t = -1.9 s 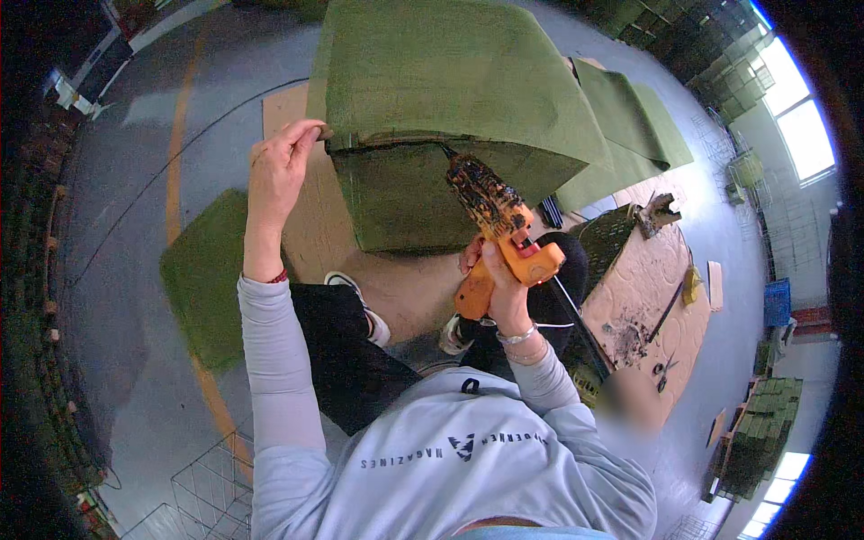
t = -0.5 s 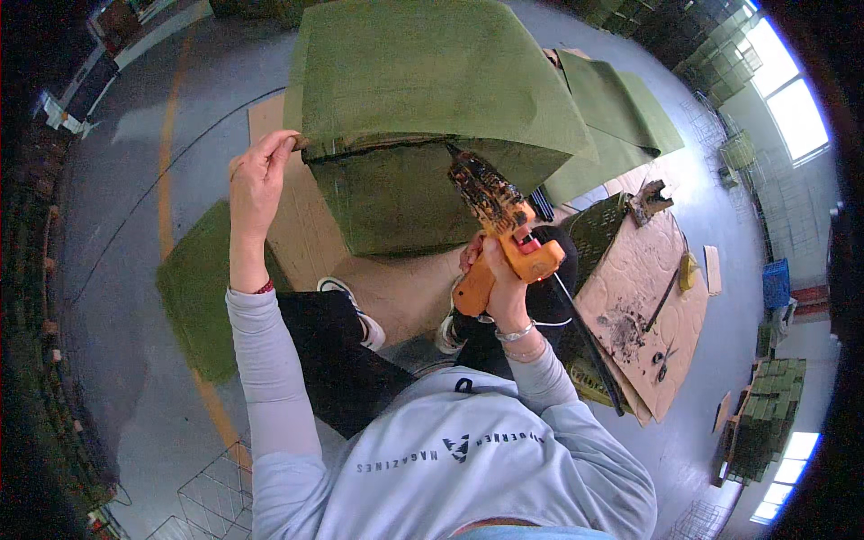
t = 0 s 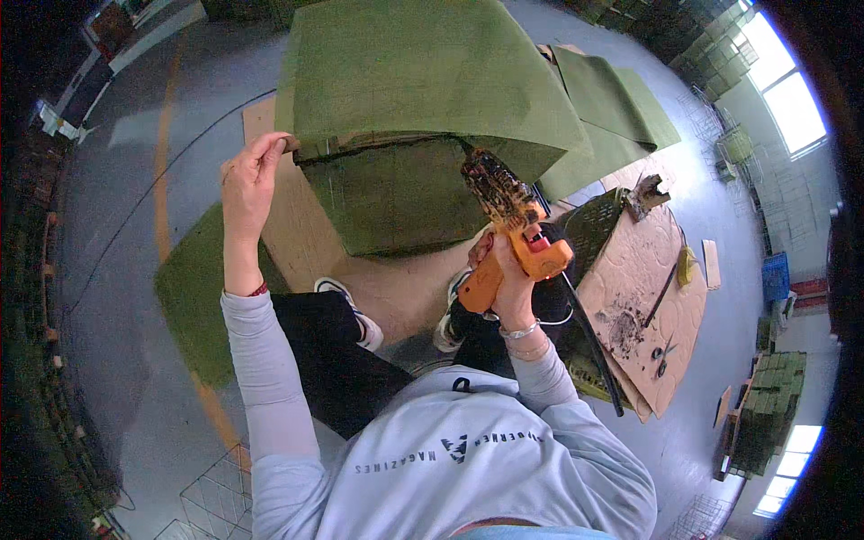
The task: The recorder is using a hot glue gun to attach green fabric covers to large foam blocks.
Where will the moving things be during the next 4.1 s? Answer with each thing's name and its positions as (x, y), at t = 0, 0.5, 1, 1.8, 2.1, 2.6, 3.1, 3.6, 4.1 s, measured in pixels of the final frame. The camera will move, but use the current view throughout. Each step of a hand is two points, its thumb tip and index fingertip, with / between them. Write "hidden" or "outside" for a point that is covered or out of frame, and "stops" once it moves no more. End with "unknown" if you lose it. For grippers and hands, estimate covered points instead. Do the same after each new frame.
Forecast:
orange hot glue gun: (514, 224) (507, 224) (497, 224) (517, 222) (525, 223) (518, 223) (520, 222) (528, 221) (543, 222)
right hand: (492, 240)/(490, 234) (491, 238)/(488, 225) (481, 242)/(478, 227) (496, 236)/(496, 229) (508, 235)/(508, 227) (497, 237)/(496, 233) (500, 236)/(500, 231) (509, 232)/(508, 225) (525, 232)/(522, 227)

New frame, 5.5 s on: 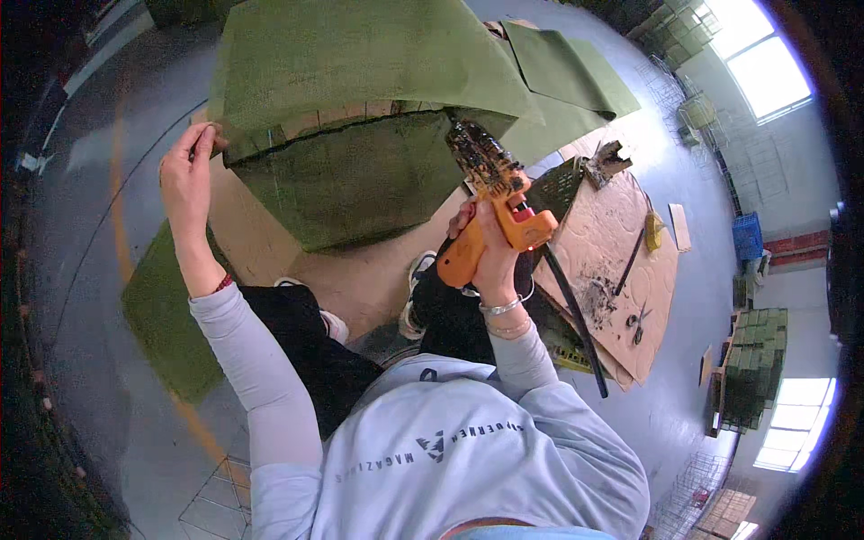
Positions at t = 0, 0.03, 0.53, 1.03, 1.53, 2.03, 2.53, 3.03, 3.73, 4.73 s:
orange hot glue gun: (494, 193) (493, 193) (516, 191) (502, 193) (504, 193) (522, 192) (531, 188) (553, 180) (580, 171) (584, 163)
green fabric sheet: (359, 57) (360, 57) (361, 55) (362, 57) (365, 55) (365, 56) (357, 60) (351, 69) (423, 92) (428, 105)
left hand: (208, 128)/(211, 126) (208, 127)/(211, 125) (208, 127)/(212, 126) (207, 127)/(210, 127) (209, 128)/(213, 128) (208, 127)/(210, 125) (210, 125)/(212, 124) (210, 122)/(211, 121) (220, 113)/(219, 118) (218, 116)/(220, 127)
right hand: (483, 201)/(476, 202) (482, 201)/(474, 204) (502, 199)/(498, 189) (485, 203)/(475, 203) (488, 204)/(483, 202) (513, 197)/(499, 201) (520, 195)/(511, 197) (542, 185)/(537, 179) (575, 170)/(568, 167) (579, 162)/(572, 168)

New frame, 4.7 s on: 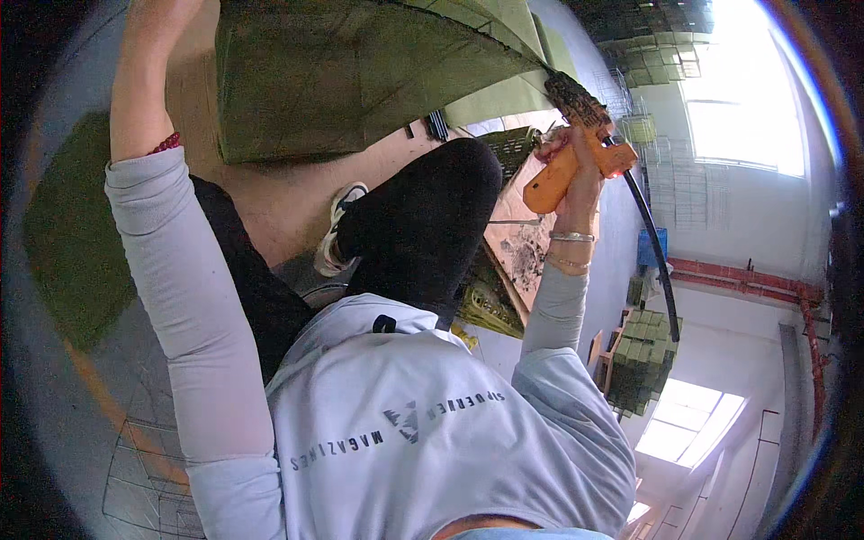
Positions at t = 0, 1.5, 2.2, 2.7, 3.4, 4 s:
orange hot glue gun: (581, 132) (576, 135) (571, 136) (564, 131) stops
right hand: (577, 130)/(566, 133) (574, 132)/(561, 135) (566, 134)/(554, 137) (562, 130)/(550, 130) stops

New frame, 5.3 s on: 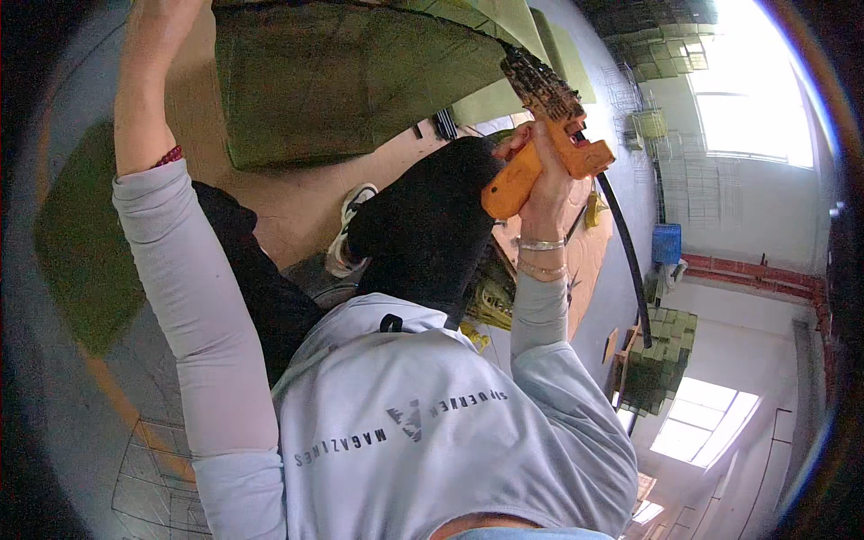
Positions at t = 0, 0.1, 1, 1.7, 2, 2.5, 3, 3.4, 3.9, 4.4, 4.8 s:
orange hot glue gun: (548, 130) (544, 128) (506, 121) (469, 110) (456, 108) (448, 105) (413, 98) (420, 99) (390, 96) (340, 84) (324, 81)
green fabric sheet: (499, 16) (496, 13) outside outside outside outside outside outside outside outside outside
right hand: (542, 124)/(527, 125) (539, 125)/(524, 125) (486, 120)/(475, 122) (449, 117)/(437, 118) (433, 119)/(423, 122) (429, 119)/(419, 117) (384, 121)/(379, 114) (397, 117)/(393, 110) (361, 122)/(356, 118) (315, 113)/(309, 117) (298, 113)/(293, 112)

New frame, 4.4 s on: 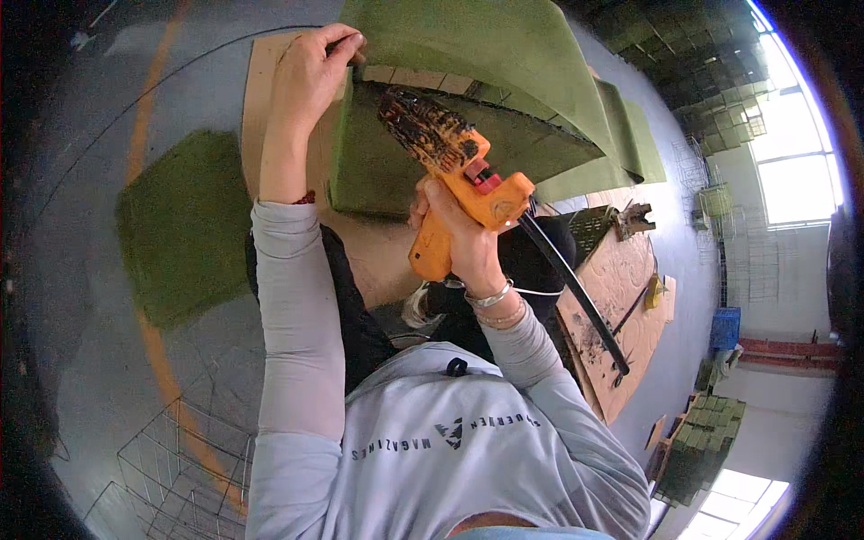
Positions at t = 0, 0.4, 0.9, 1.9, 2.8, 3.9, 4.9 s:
orange hot glue gun: (454, 166) (442, 161) (466, 179) (601, 236) (625, 237) (606, 222) (539, 209)
green fabric sheet: (468, 38) (468, 39) (467, 36) (490, 37) (552, 68) (540, 57) (520, 52)
left hand: (358, 37)/(356, 39) (361, 36)/(358, 37) (355, 40)/(352, 41) (338, 53)/(336, 53) (297, 93)/(320, 75) (297, 98)/(318, 80) (303, 98)/(322, 82)
right hand: (433, 185)/(427, 187) (420, 183)/(414, 180) (447, 194)/(439, 196) (611, 254)/(589, 229) (640, 245)/(624, 223) (623, 225)/(607, 206) (563, 210)/(524, 198)

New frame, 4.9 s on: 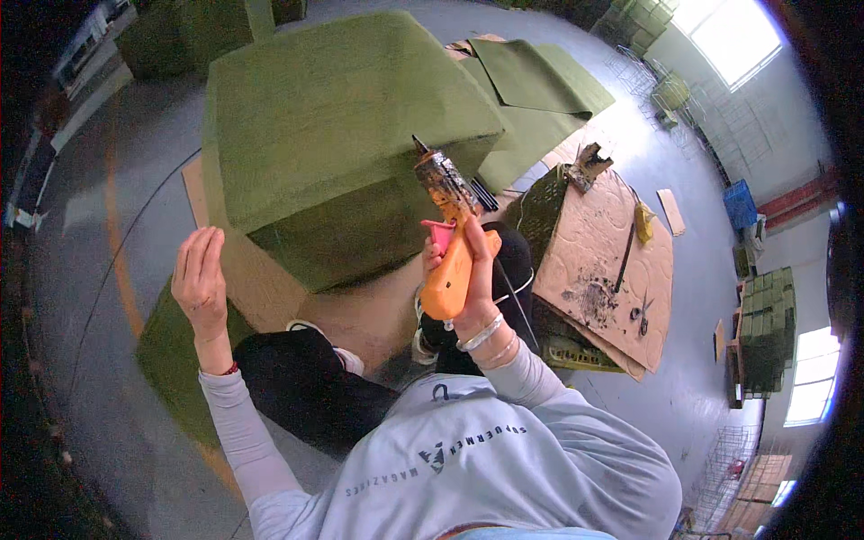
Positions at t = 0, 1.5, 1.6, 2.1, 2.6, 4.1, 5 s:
orange hot glue gun: (454, 229) (304, 297) (332, 302) (533, 195) (505, 163) (522, 154) (514, 133)
green fabric sheet: (340, 111) (328, 107) (337, 101) (357, 91) (351, 107) (347, 70) (340, 137)
green fabric-covered block: (351, 216) (351, 216) (351, 216) (348, 202) (342, 208) (366, 162) (324, 182)
left hand: (213, 249)/(216, 231) (199, 260)/(195, 251) (186, 268)/(183, 259) (227, 76)/(227, 68) (250, 60)/(236, 76) (260, 4)/outside (166, 145)/(160, 147)
right hand: (477, 218)/(436, 226) (307, 282)/(291, 299) (333, 290)/(316, 305) (544, 190)/(521, 179) (511, 151)/(495, 152) (533, 149)/(518, 142) (522, 125)/(510, 125)

